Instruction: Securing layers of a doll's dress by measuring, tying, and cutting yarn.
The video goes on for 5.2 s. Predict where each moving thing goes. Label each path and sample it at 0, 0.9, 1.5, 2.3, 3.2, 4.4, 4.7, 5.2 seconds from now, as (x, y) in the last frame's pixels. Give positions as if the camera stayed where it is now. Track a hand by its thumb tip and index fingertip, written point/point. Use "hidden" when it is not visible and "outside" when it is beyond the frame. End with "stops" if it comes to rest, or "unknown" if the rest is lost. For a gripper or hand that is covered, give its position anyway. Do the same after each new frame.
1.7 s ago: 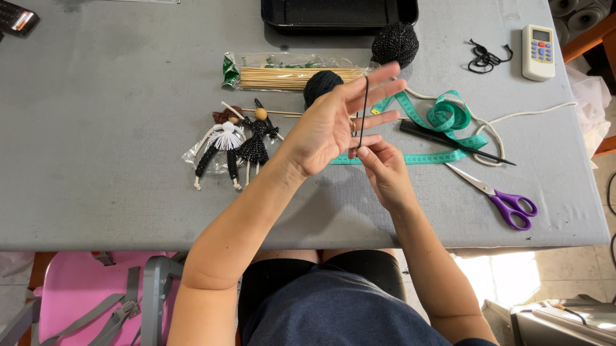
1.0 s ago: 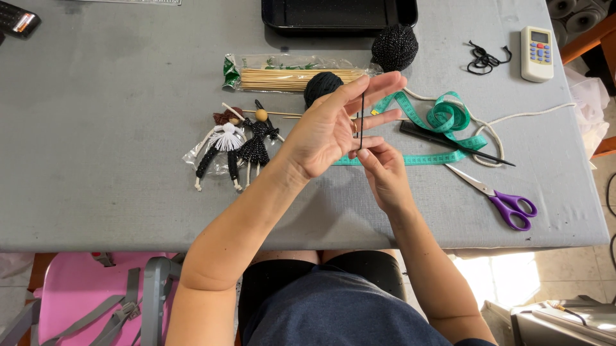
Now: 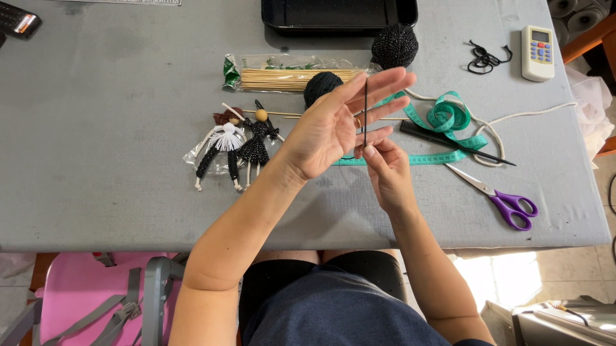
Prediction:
plain black yarn ball: (322, 88) (322, 88) (322, 88) (322, 88) (322, 88) (374, 168) (334, 103) (337, 87)
black yarn strand: (366, 113) (376, 110) (373, 116) (372, 121) (367, 123) (300, 116) (282, 120) (340, 149)
left hand: (360, 74)/(405, 72) (315, 59)/(415, 67) (372, 81)/(414, 82) (369, 75)/(415, 88) (373, 88)/(413, 96) (287, 53)/(324, 49) (271, 60)/(311, 54) (335, 69)/(361, 65)
right hand: (367, 148)/(361, 147) (367, 147)/(361, 147) (361, 149)/(356, 151) (344, 178)/(345, 152) (365, 158)/(357, 174) (363, 185)/(380, 140) (339, 120)/(351, 76) (389, 142)/(399, 134)

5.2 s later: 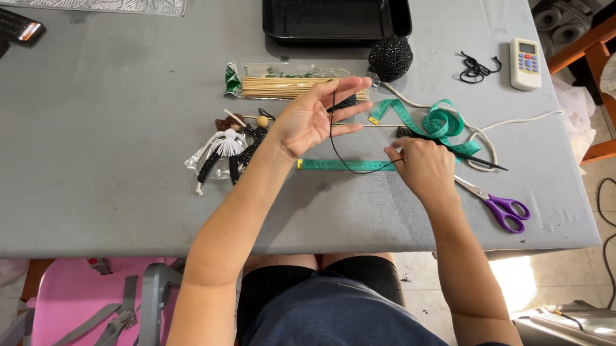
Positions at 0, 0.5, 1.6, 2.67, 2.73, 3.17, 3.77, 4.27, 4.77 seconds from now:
black yarn strand: (339, 157) (390, 166) (356, 185) (355, 178) (353, 176) (348, 183) (352, 183) (354, 150) (358, 148)
left hand: (335, 80)/(359, 76) (338, 91)/(353, 90) (337, 94)/(352, 93) (345, 85)/(358, 84) (343, 84)/(356, 82) (321, 79)/(338, 76) (315, 76)/(331, 71) (376, 95)/(401, 101) (380, 94)/(406, 98)
right hand: (386, 149)/(395, 142) (514, 162)/(482, 164) (383, 153)/(394, 132) (360, 165)/(364, 165) (377, 168)/(379, 168) (611, 198)/(592, 187) (516, 179)/(517, 177) (344, 177)/(344, 148) (340, 176)/(335, 159)

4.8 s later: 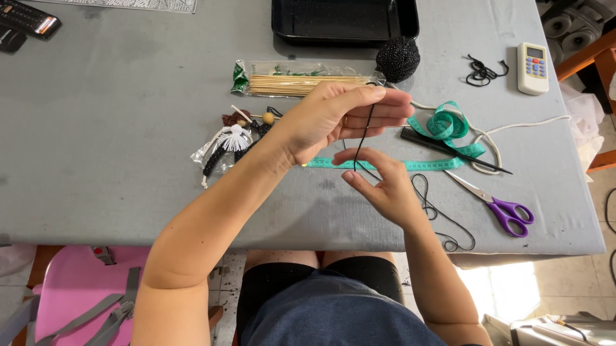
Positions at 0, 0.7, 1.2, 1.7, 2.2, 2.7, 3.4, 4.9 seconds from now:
black yarn strand: (361, 144) (354, 132) (344, 182) (360, 170) (360, 197) (360, 164) (344, 166) (361, 163)
left hand: (383, 91)/(409, 96) (338, 66)/(365, 63) (294, 187)/(309, 192) (319, 196)/(332, 198) (354, 197)/(359, 190) (317, 165)/(319, 163) (282, 148)/(285, 141) (316, 189)/(310, 163)
right hand: (343, 173)/(338, 156) (374, 173)/(358, 181) (429, 199)/(432, 185) (453, 94)/(464, 88) (348, 220)/(344, 184) (402, 165)/(402, 164) (383, 165)/(383, 163) (413, 169)/(415, 164)

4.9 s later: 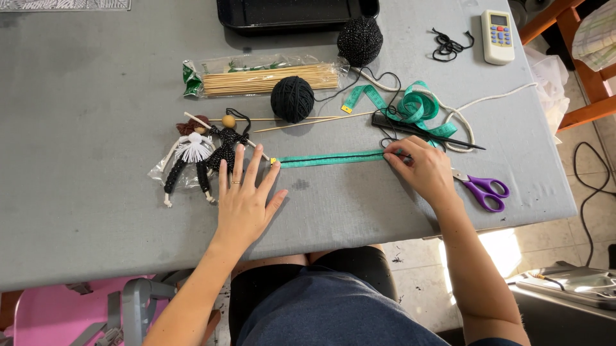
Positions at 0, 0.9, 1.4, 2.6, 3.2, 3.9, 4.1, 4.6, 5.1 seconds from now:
black yarn strand: (332, 158) (331, 158) (351, 156) (365, 143) (322, 109) (292, 125) (295, 145) (339, 164) (351, 165)
right hand: (386, 157)/(388, 152) (383, 151)/(388, 154) (368, 156)/(372, 153) (371, 137)/(343, 128) (357, 150)/(344, 152) (354, 149)/(352, 143) (351, 151)/(351, 144) (348, 166)/(362, 146) (351, 179)/(355, 146)

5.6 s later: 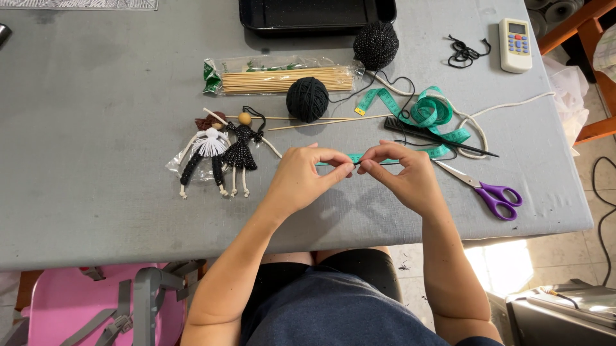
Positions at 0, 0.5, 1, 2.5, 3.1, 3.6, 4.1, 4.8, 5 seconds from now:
black yarn strand: (356, 164) (359, 162) (365, 156) (364, 145) (360, 143) (300, 130) (304, 166) (349, 165) (350, 161)
left hand: (351, 167)/(356, 167) (361, 161)/(358, 158) (362, 160)/(360, 160) (367, 146)/(366, 139) (354, 125)/(355, 120) (219, 105)/(226, 100) (220, 145)/(222, 143) (348, 167)/(351, 166) (346, 165)/(349, 162)
right hand: (360, 163)/(361, 161) (363, 163)/(365, 158) (368, 162)/(371, 151) (366, 155)/(365, 148) (365, 155)/(352, 169) (371, 153)/(360, 166) (355, 166)/(350, 173) (353, 169)/(354, 178) (364, 157)/(354, 166)

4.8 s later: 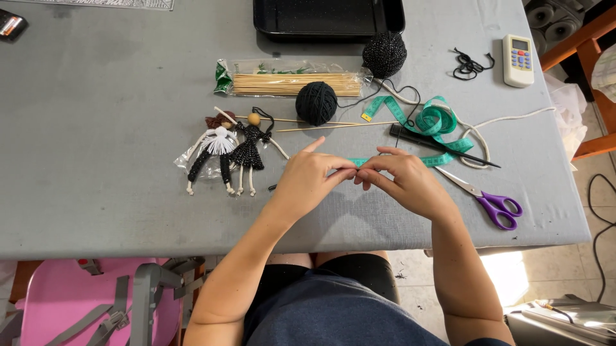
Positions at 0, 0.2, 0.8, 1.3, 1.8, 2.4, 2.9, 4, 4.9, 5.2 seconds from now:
black yarn strand: (356, 169) (357, 166) (355, 167) (362, 166) (365, 165) (367, 163) (370, 159) (371, 155) (312, 149) (323, 180)
left hand: (354, 171)/(357, 170) (353, 168)/(356, 166) (354, 171)/(356, 160) (357, 168)/(358, 164) (361, 165)/(364, 165) (366, 166)/(368, 164) (373, 162)/(372, 156) (377, 157)/(376, 152) (234, 125)/(242, 122) (289, 181)/(291, 170)
right hand: (360, 173)/(360, 182) (371, 162)/(361, 170) (362, 169)/(364, 167) (365, 168)/(366, 164) (367, 164)/(370, 162) (369, 162)/(371, 164) (370, 163)/(373, 162) (372, 163)/(379, 163) (378, 167)/(368, 180) (362, 174)/(357, 185)

